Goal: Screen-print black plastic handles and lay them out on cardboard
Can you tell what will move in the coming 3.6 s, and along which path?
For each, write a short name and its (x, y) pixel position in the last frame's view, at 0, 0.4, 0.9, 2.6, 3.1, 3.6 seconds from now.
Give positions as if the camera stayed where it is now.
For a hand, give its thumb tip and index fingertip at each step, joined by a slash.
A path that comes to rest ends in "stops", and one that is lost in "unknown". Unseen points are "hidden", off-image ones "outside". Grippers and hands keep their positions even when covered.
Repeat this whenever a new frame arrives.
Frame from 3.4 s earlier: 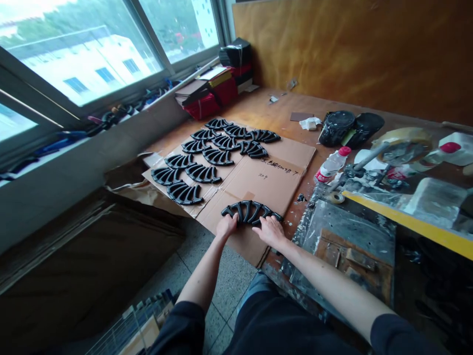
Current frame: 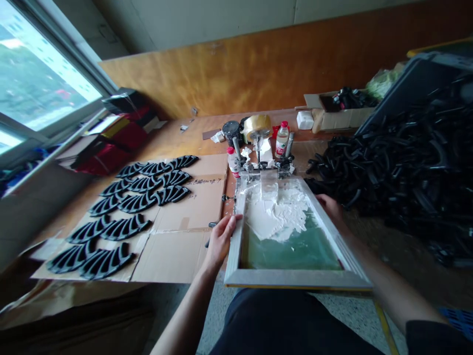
screen-printing frame with yellow edge: (285, 229) (279, 228) (280, 228) (310, 180) (308, 178) (286, 229)
ink-covered squeegee: (270, 187) (271, 206) (273, 232) hidden hidden (266, 195)
left hand: (234, 217)/(239, 215) (246, 231)/(242, 221) (245, 231)/(242, 222) (202, 232)/(202, 238) (214, 186)/(224, 184) (239, 231)/(240, 221)

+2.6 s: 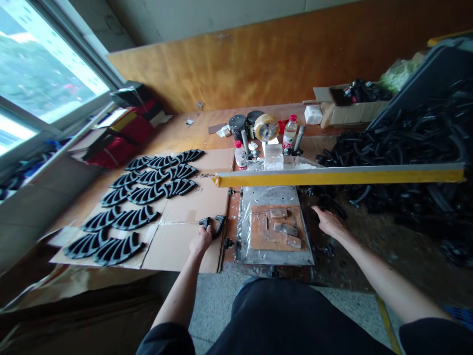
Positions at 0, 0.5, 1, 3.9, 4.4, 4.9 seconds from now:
screen-printing frame with yellow edge: (318, 176) (316, 173) (291, 225) (312, 168) (287, 222) (285, 221)
ink-covered squeegee: hidden hidden (274, 188) (274, 188) (274, 188) (288, 232)
black plastic handle: hidden (277, 222) hidden hidden (201, 235) (201, 235)
left hand: (209, 224)/(210, 230) (224, 178)/(233, 177) (248, 223)/(248, 214) (221, 179)/(239, 179) (252, 230)/(248, 218) (253, 229)/(249, 220)
right hand: (324, 220)/(314, 208) (282, 223)/(272, 220) (316, 195)/(314, 193) (283, 226)/(272, 221) (296, 190)/(296, 175) (291, 228)/(284, 233)

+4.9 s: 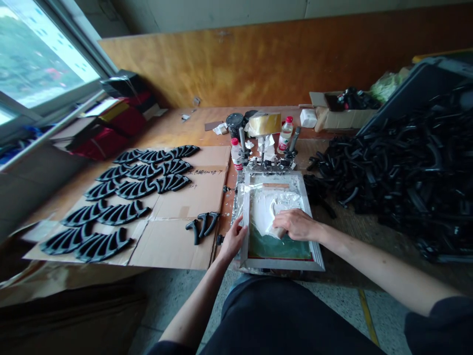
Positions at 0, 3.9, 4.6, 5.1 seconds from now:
ink-covered squeegee: (281, 229) (270, 182) (281, 226) (271, 199)
left hand: (246, 226)/(243, 217) (241, 214)/(245, 210) (246, 223)/(243, 215) (246, 222)/(242, 212)
right hand: (284, 225)/(277, 230) (314, 189)/(312, 185) (283, 223)/(280, 228) (269, 207)/(264, 198)

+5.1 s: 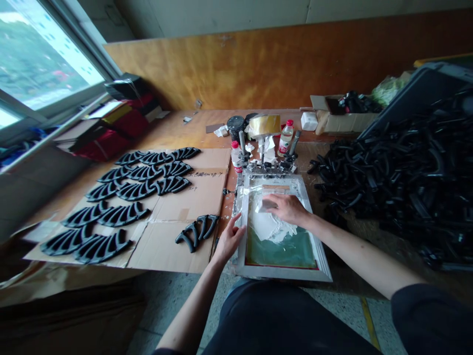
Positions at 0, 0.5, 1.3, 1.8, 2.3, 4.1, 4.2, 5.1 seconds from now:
screen-printing frame with yellow edge: (279, 225) (309, 171) (311, 174) (311, 174) (286, 223) (318, 169) (319, 176) (272, 168)
ink-covered squeegee: (271, 203) hidden hidden hidden (273, 172) stops
black plastic handle: (203, 226) (203, 226) (203, 226) (203, 226) (203, 226) (203, 226) (203, 226) (192, 221)
black plastic handle: hidden (271, 221) (212, 236) (178, 244) stops
black plastic handle: hidden hidden (325, 219) (269, 223) hidden (270, 221) (270, 221) (165, 256)
left hand: (245, 226)/(241, 215) (226, 178)/(239, 177) unknown
right hand: (268, 211)/(263, 202) (291, 207)/(295, 208) (326, 223)/(321, 220) (278, 222)/(268, 219) (312, 196)/(305, 195) (285, 215)/(288, 216) (279, 221)/(283, 221) (194, 237)/(200, 231)

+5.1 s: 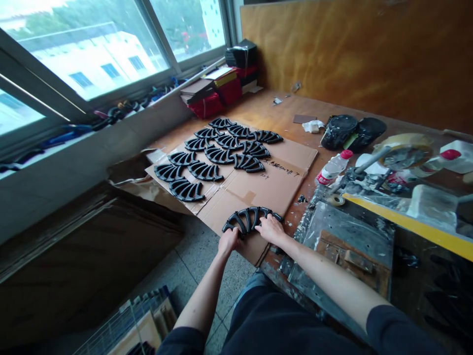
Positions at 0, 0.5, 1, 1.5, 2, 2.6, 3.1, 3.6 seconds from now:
screen-printing frame with yellow edge: (418, 217) (418, 217) (418, 217) (418, 217) (418, 217) (418, 217) (418, 217) (396, 291)
black plastic handle: (276, 216) (277, 219) (273, 225) (273, 225) (273, 225) (273, 225) hidden hidden
black plastic handle: (265, 214) (262, 209) (261, 208) (246, 180) (249, 183) stops
black plastic handle: (256, 216) (255, 207) (255, 205) (240, 177) stops
black plastic handle: (247, 219) (246, 205) (248, 201) (235, 176) stops
black plastic handle: (238, 222) (238, 203) (240, 196) (229, 173) (232, 178) stops
black plastic handle: (228, 229) (229, 201) (231, 194) (222, 173) (227, 178) stops
black plastic handle: hidden hidden hidden hidden hidden outside (360, 273) hidden
left hand: (236, 227)/(238, 237) (235, 208)/(229, 210) (253, 218)/(251, 206) (239, 189)/(236, 180) (247, 207)/(237, 196) (279, 220)/(272, 211) (340, 214)/(330, 205) (363, 252)/(354, 250)
right hand: (256, 227)/(261, 223) (256, 223)/(257, 213) (263, 220)/(261, 215) (283, 225)/(278, 220) (423, 297)/(410, 284) outside (366, 278)/(367, 277) (466, 296)/(445, 287)

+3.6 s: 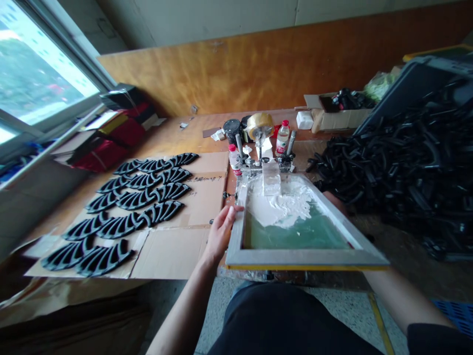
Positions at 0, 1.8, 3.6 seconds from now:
screen-printing frame with yellow edge: (290, 219) (308, 180) (292, 217)
left hand: (234, 209)/(243, 211) (225, 183)/(237, 182) (227, 204)/(243, 206)
right hand: (315, 197)/(311, 198) (297, 195)/(299, 196) (310, 198)/(305, 198)

